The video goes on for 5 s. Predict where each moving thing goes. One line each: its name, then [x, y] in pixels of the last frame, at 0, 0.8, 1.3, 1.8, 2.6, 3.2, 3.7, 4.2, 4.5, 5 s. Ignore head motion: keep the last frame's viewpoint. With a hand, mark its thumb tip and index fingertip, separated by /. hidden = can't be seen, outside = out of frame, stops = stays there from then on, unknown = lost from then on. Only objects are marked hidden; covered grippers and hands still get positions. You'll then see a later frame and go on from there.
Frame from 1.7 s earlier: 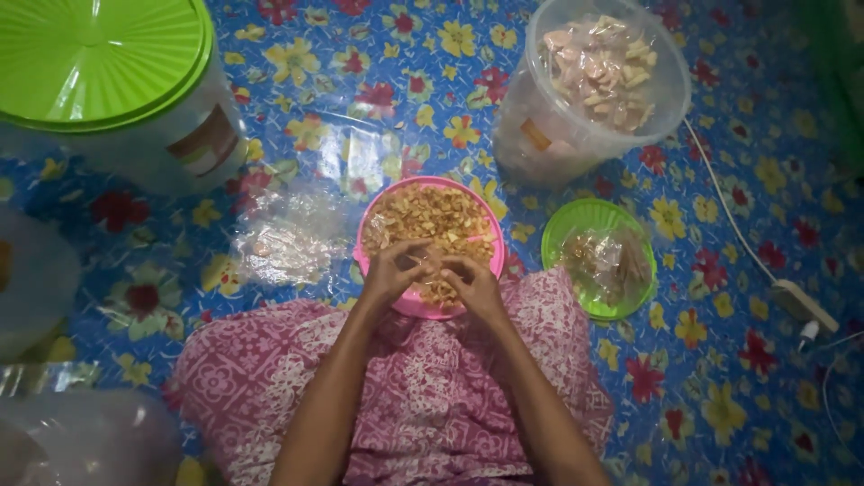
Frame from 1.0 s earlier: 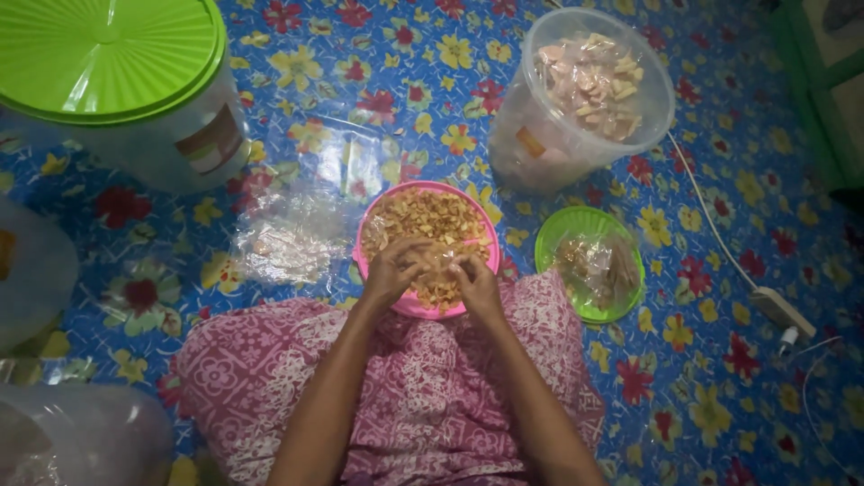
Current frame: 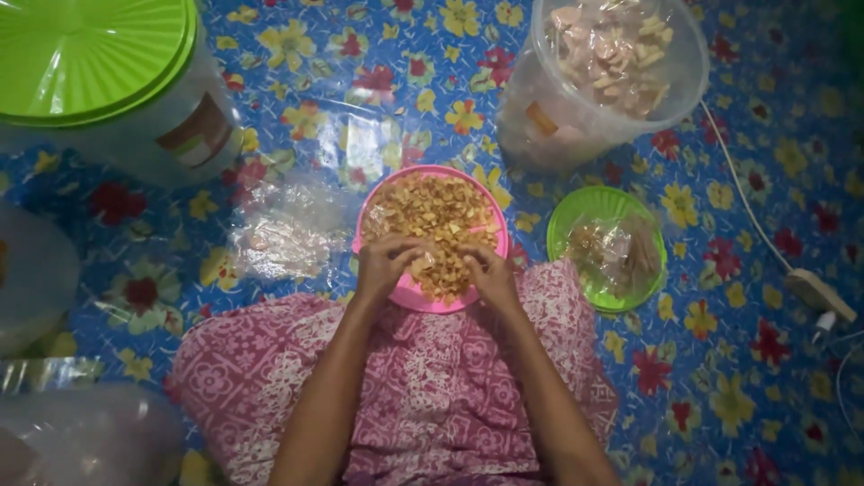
left hand: [423, 254]/[422, 242] [425, 249]/[423, 237] [422, 253]/[423, 242] [434, 260]/[434, 244] [442, 278]/[435, 248] [441, 268]/[426, 230] [440, 266]/[427, 226] [436, 262]/[436, 250] stops
right hand: [464, 256]/[459, 246] [436, 266]/[438, 254] [450, 250]/[456, 237] [451, 257]/[450, 242] [448, 257]/[455, 239] [450, 257]/[453, 231] [445, 256]/[451, 249] [455, 266]/[453, 259] [456, 270]/[469, 246] [467, 266]/[469, 261]

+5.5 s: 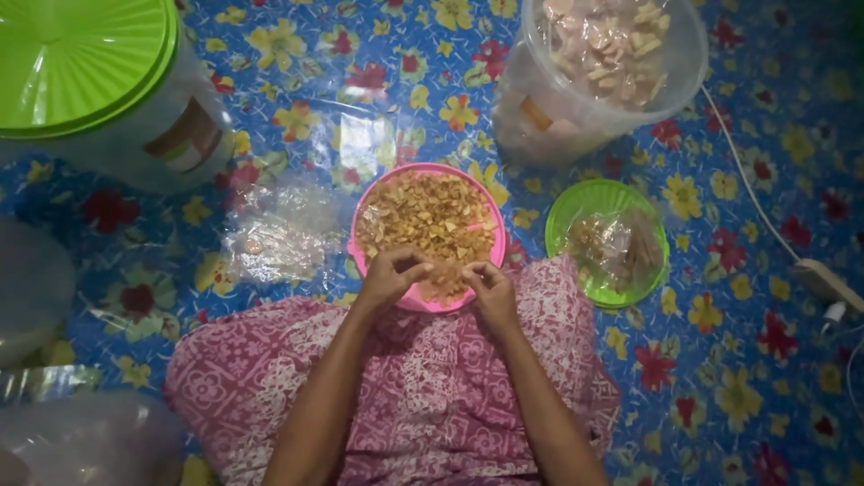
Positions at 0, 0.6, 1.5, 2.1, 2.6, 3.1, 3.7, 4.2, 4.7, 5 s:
small clear bag of snack pieces: [443, 278] [437, 278] [440, 291] [458, 292] [691, 256] [646, 241] [639, 238] stops
left hand: [434, 263]/[432, 258] [426, 263]/[427, 259] [441, 285]/[436, 283] [425, 260]/[427, 257] [423, 263]/[426, 253] [425, 262]/[427, 252] [348, 228]/[350, 220] [277, 237]/[272, 226] [342, 265]/[324, 252] [324, 236]/[311, 222]
right hand: [465, 272]/[465, 269] [450, 274]/[456, 259] [452, 289]/[452, 287] [477, 304]/[477, 300] [719, 276]/[723, 272] [672, 253]/[670, 238] [626, 264]/[622, 250] [461, 277]/[459, 267] stops

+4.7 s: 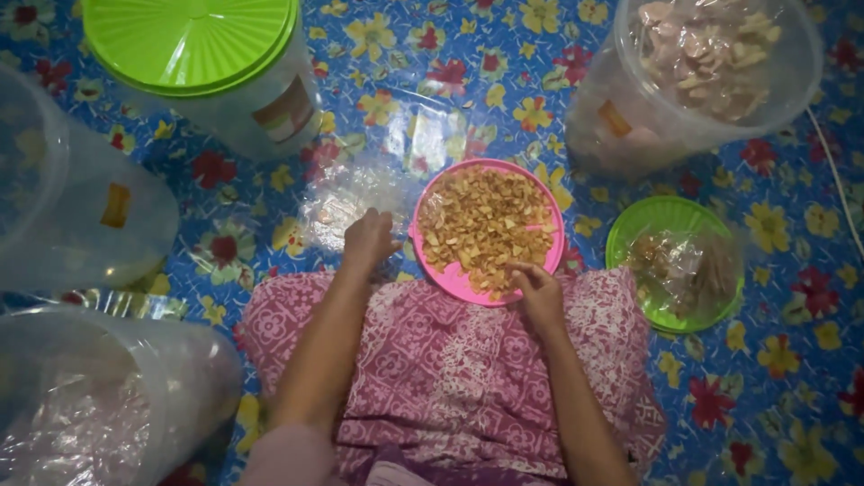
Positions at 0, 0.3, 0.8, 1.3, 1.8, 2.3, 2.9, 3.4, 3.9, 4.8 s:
small clear plastic snack bag: hidden hidden [358, 196] [369, 181] [357, 189] [393, 217] [483, 252] [508, 252] [524, 249] [525, 249]
empty clear plastic bag: hidden hidden hidden [368, 181] [356, 188] [392, 216] [474, 243] [477, 220] [473, 226] [473, 226]
left hand: [403, 244]/[388, 230] [391, 214]/[382, 199] [393, 200]/[383, 187] [364, 182]/[362, 185] [338, 186]/[335, 188] [392, 210]/[392, 212] [471, 248]/[470, 249] [498, 272]/[504, 261] [452, 280]/[439, 247] [468, 254]/[458, 222]
right hand: [515, 272]/[512, 262] [513, 271]/[510, 260] [513, 267]/[510, 258] [514, 266]/[511, 257] [514, 272]/[509, 263] [508, 273]/[506, 262] [511, 265]/[506, 246] [505, 262]/[502, 252] [544, 255]/[540, 251] [548, 257]/[543, 252]

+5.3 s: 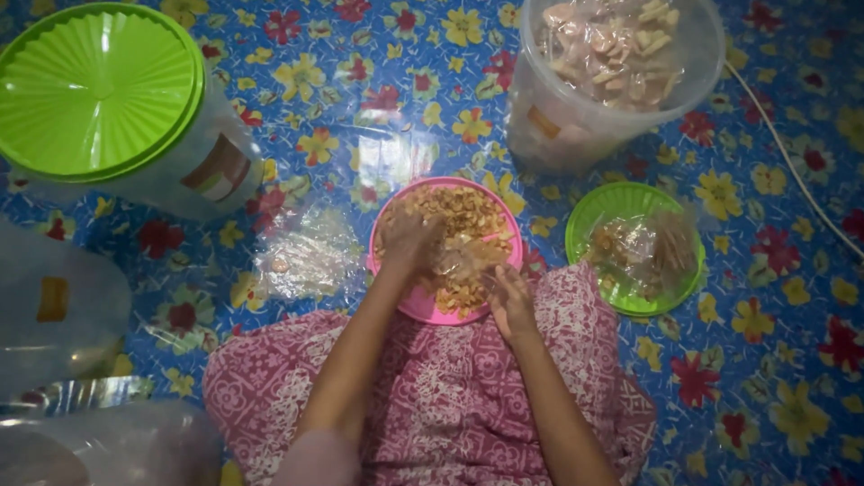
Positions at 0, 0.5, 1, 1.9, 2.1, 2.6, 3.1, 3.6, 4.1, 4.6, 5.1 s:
small clear plastic snack bag: [481, 259] [478, 261] [463, 277] [447, 292] [448, 296] [448, 297] [445, 298] [448, 294] [456, 297] [447, 287] [445, 285]
empty clear plastic bag: [436, 251] [414, 249] [309, 254] [305, 255] [305, 255] [305, 255] hidden hidden hidden hidden hidden
left hand: [437, 269]/[448, 222] [414, 267]/[417, 236] [336, 267]/[296, 234] [411, 272]/[404, 257] [442, 291]/[440, 285] [453, 298]/[451, 295] [441, 292]/[433, 297] [430, 293]/[431, 285] [453, 312]/[452, 289] [436, 285]/[433, 269] [440, 286]/[439, 273]
right hand: [500, 270]/[496, 266] [498, 269]/[495, 264] [484, 275]/[481, 268] [461, 287]/[461, 283] [456, 290]/[456, 286] [448, 303]/[448, 296] [453, 301]/[450, 302] [471, 286]/[471, 281] [463, 313]/[447, 296] [492, 281]/[496, 266] [472, 272]/[482, 252]

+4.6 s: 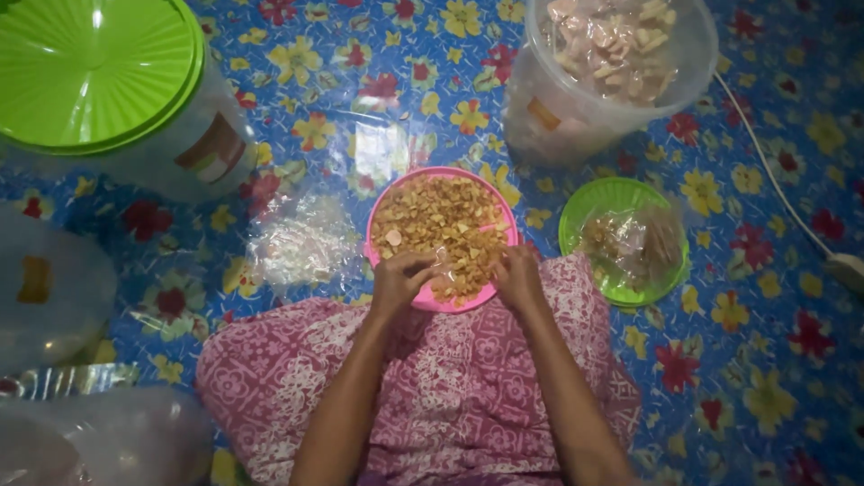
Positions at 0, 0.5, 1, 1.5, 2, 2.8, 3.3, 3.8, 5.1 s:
right hand: [492, 270]/[496, 255] [471, 261]/[482, 241] [475, 257]/[478, 242] [469, 254]/[475, 246] [476, 259]/[478, 247] [469, 269]/[470, 261] [461, 270]/[459, 260] [453, 276]/[455, 266] [445, 291]/[447, 270]

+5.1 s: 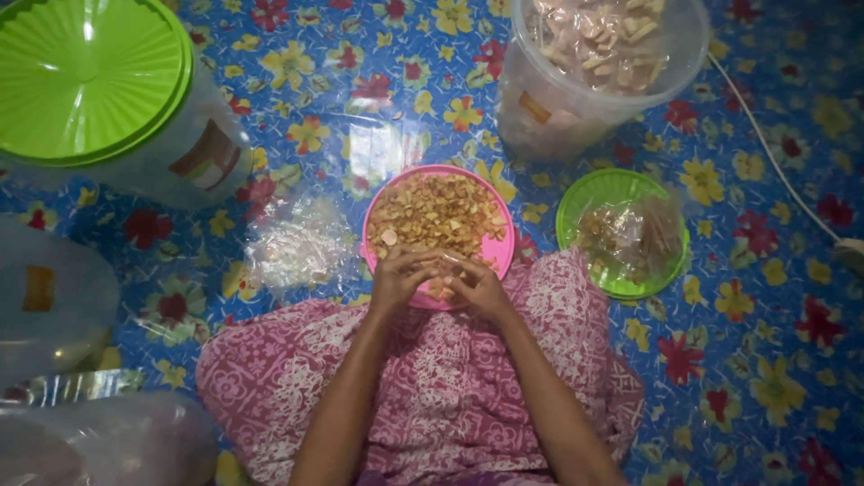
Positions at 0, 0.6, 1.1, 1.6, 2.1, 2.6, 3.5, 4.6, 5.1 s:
left hand: [441, 275]/[434, 252] [441, 281]/[438, 257] [446, 284]/[440, 259] [444, 287]/[445, 271] [440, 280]/[439, 271] [426, 268]/[424, 262] [432, 278]/[432, 271] [443, 288]/[434, 253] [442, 285]/[435, 249]
right hand: [436, 290]/[438, 268] [443, 283]/[437, 274] [446, 288]/[441, 277] [464, 294]/[445, 284] [454, 283]/[445, 271] [466, 287]/[475, 258] [459, 266]/[465, 252] [448, 280]/[453, 264] [446, 274]/[446, 266]

